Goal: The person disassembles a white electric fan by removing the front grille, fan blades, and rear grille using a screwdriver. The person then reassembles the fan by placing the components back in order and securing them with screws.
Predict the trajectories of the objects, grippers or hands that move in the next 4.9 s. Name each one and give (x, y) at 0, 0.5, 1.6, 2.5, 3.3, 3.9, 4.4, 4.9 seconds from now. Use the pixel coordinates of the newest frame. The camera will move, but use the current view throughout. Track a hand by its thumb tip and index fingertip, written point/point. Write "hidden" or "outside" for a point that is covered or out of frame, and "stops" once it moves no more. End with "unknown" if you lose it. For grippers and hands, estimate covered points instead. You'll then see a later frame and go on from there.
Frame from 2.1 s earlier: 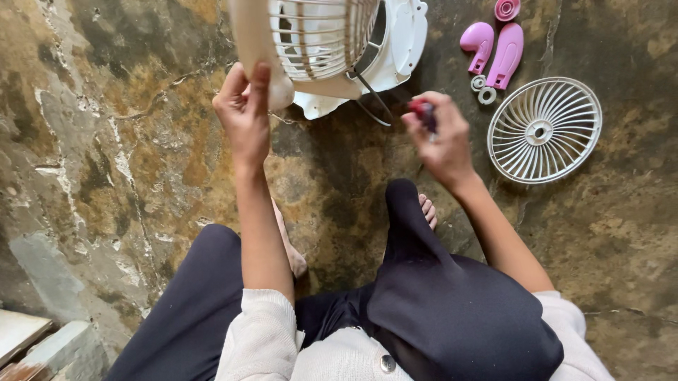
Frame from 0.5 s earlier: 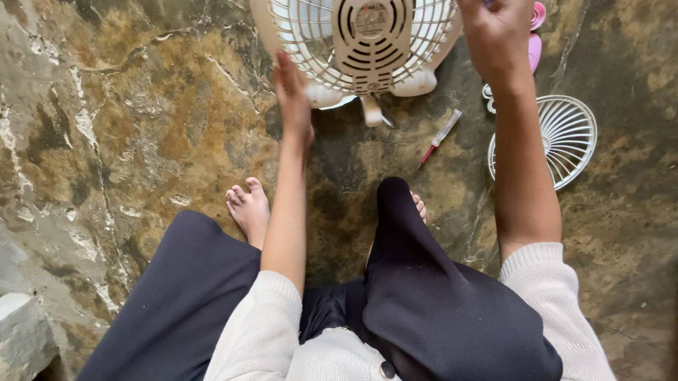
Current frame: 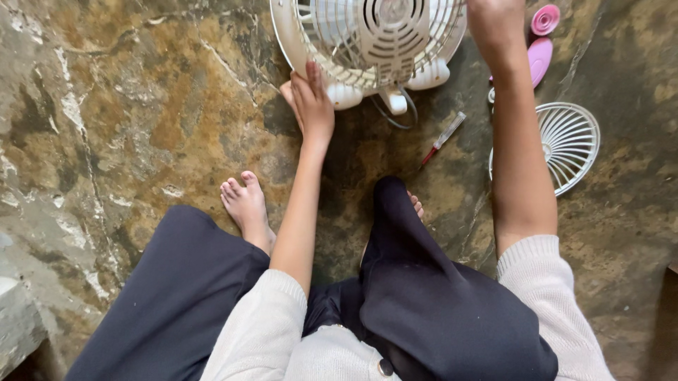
white fan rear housing with grille and blades: (371, 32) (370, 39) (359, 53) (358, 67) (339, 29) (337, 37) (343, 40) (347, 50)
white fan front frame with spokes: (386, 36) (370, 46) (363, 58) (329, 70) stops
screwdriver with purple and red handle: hidden hidden (458, 90) (482, 90) (422, 63) (423, 69) (428, 70) (430, 83)
left hand: (318, 78)/(301, 63) (307, 70)/(308, 84) (284, 36)/(272, 12) unknown
right hand: (477, 0)/(471, 4) outside (433, 93)/(443, 91) (450, 95)/(463, 92) (399, 75)/(411, 72) (400, 77)/(412, 73) (407, 79)/(420, 80) (408, 91)/(418, 87)

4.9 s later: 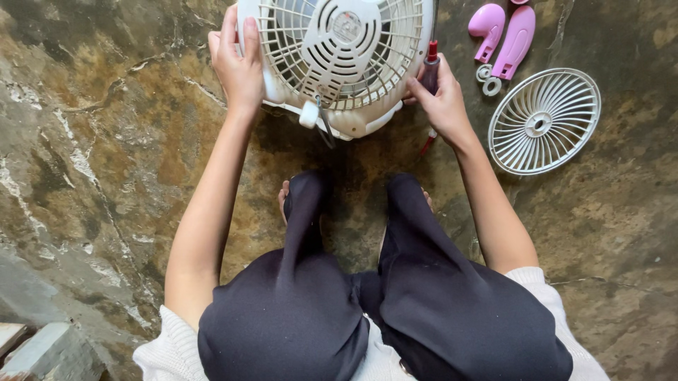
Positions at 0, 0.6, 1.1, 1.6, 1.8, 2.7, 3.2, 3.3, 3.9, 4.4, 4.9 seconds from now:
white fan rear housing with grille and blades: (337, 44) (323, 52) (332, 51) (332, 60) (329, 68) (342, 71) (343, 71) (343, 70) (337, 66) (330, 72) (336, 76)
screwdriver with purple and red handle: (431, 64) (417, 63) (440, 70) (469, 121) (475, 116) (415, 165) (417, 157) (407, 165) (394, 160) hidden hidden
left hand: (250, 23)/(237, 3) (239, 43)/(231, 28) (243, 39)/(237, 25) (257, 66)/(242, 56) (261, 84)/(246, 74) (274, 98)/(260, 92) (274, 96)/(261, 89) (275, 96)/(261, 88) (276, 100)/(258, 90) (384, 174)/(398, 148) (393, 166)/(398, 144)
right hand: (409, 77)/(418, 70) (403, 79)/(415, 72) (424, 79)/(436, 73) (472, 147)/(479, 115) (478, 143)/(491, 115) (417, 174)/(433, 166) (413, 164)/(433, 159) (408, 176)/(419, 168) (391, 184)/(406, 161) (405, 190)/(385, 179) (405, 188)/(392, 166)

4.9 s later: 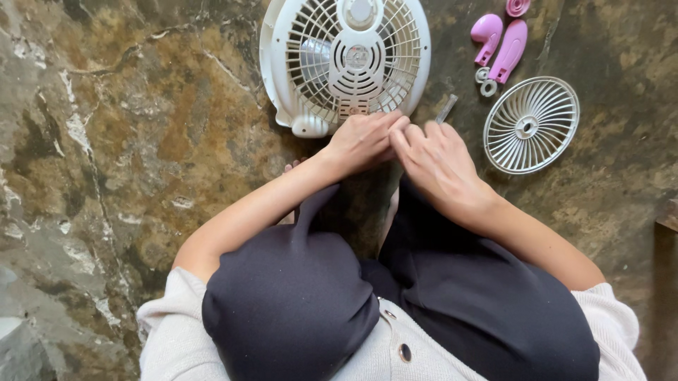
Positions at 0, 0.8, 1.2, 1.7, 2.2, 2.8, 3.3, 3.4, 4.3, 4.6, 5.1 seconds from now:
white fan rear housing with grille and blades: (352, 58) (350, 60) (349, 53) (352, 49) stops
left hand: (398, 146)/(403, 125) (385, 143)/(390, 134) (391, 146)/(403, 126) (396, 139)/(407, 117) (395, 140)/(398, 119) (393, 134)/(398, 113) (394, 131)/(395, 115) (394, 137)/(397, 115) (389, 135)/(412, 102) (390, 130)/(406, 109) (388, 134)/(399, 111)
right hand: (411, 160)/(399, 138) (399, 169)/(392, 148) (412, 162)/(399, 153) (405, 152)/(405, 142) (400, 151)/(419, 139) (392, 144)/(407, 126) (396, 147)/(409, 122) (404, 147)/(400, 127) (402, 148)/(425, 138) (403, 159)/(393, 142) (407, 159)/(389, 139)

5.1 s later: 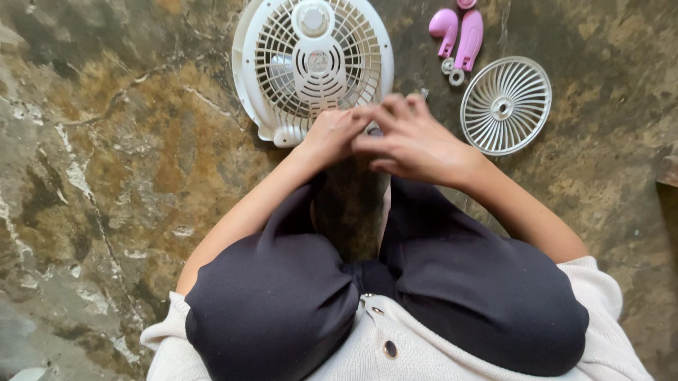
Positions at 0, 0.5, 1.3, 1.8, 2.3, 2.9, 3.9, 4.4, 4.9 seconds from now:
white fan rear housing with grille and blades: (317, 62) (314, 61) (317, 68) (313, 71) (318, 70) (418, 59) (337, 47) (308, 23) (221, 37)
screwdriver with purple and red handle: (374, 131) (371, 133) (366, 123) (388, 115) (443, 122) (430, 136) (433, 93) stops
left hand: (366, 138)/(372, 115) (362, 144)/(379, 90) (247, 80)/(239, 76) (248, 64)/(243, 74) (257, 55)/(246, 57) (381, 92)/(364, 71) (269, 22)/outside outside (137, 64)/(155, 34)
right hand: (379, 157)/(358, 141) (368, 150)/(368, 114) (375, 151)/(356, 132) (423, 128)/(418, 120) (447, 146)/(443, 143) (435, 139)/(442, 135) (417, 63)/(384, 67) (391, 28)/(381, 10) (334, 48)/(326, 48)

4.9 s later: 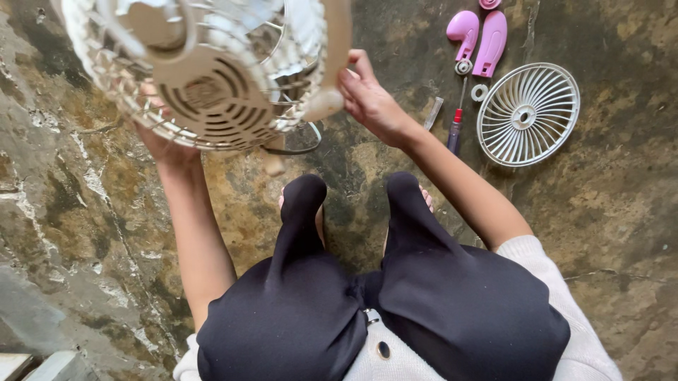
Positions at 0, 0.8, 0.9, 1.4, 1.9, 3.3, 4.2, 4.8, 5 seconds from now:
white fan rear housing with grille and blades: (217, 61) (240, 64) (241, 67) (257, 61) (283, 70) (307, 85) (310, 79) stops
left hand: (131, 93)/(148, 57) (159, 102)/(193, 80) (159, 102)/(192, 77) (154, 96)/(177, 61) (172, 93)/(194, 60) (208, 102)/(235, 82) (205, 97)/(230, 75) (207, 96)/(239, 85) (199, 97)/(233, 64)
right hand: (341, 70)/(333, 68) (349, 89)/(336, 78) (349, 90)/(338, 79) (385, 85)/(364, 90) (391, 94)/(374, 87) (433, 118)/(411, 102) (436, 111)/(419, 104) (444, 116)/(406, 104) (431, 114)/(410, 98)

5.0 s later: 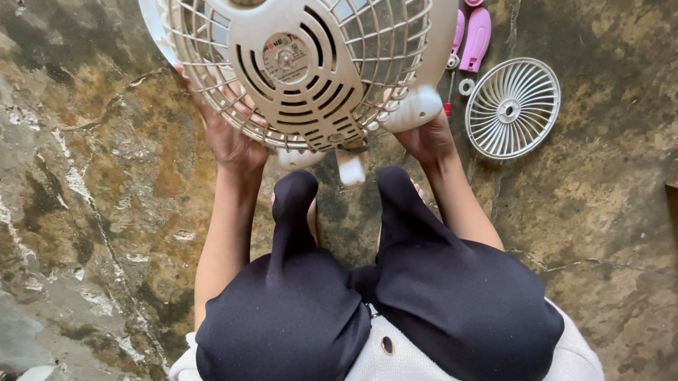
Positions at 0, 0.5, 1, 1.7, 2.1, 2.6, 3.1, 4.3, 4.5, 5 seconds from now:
white fan rear housing with grille and blades: (307, 64) (312, 60) (311, 61) (310, 66) (315, 66) (310, 64) (304, 64) (288, 61) (287, 60) (424, 92)
left hand: (193, 81)/(228, 50) (200, 89)/(232, 55) (199, 81)/(225, 53) (199, 89)/(225, 56) (207, 87)/(241, 66) (207, 91)/(238, 75) (220, 91)/(232, 70) (176, 90)/(195, 57) (182, 97)/(189, 56) (366, 164)/(356, 168)
right hand: (427, 101)/(405, 87) (420, 103)/(403, 102) (417, 104)/(399, 108) (416, 110)/(403, 108) (434, 117)/(401, 104) (425, 115)/(402, 101) (424, 120)/(402, 114) (422, 97)/(400, 101) (404, 88)/(379, 89) (468, 58)/(437, 47)

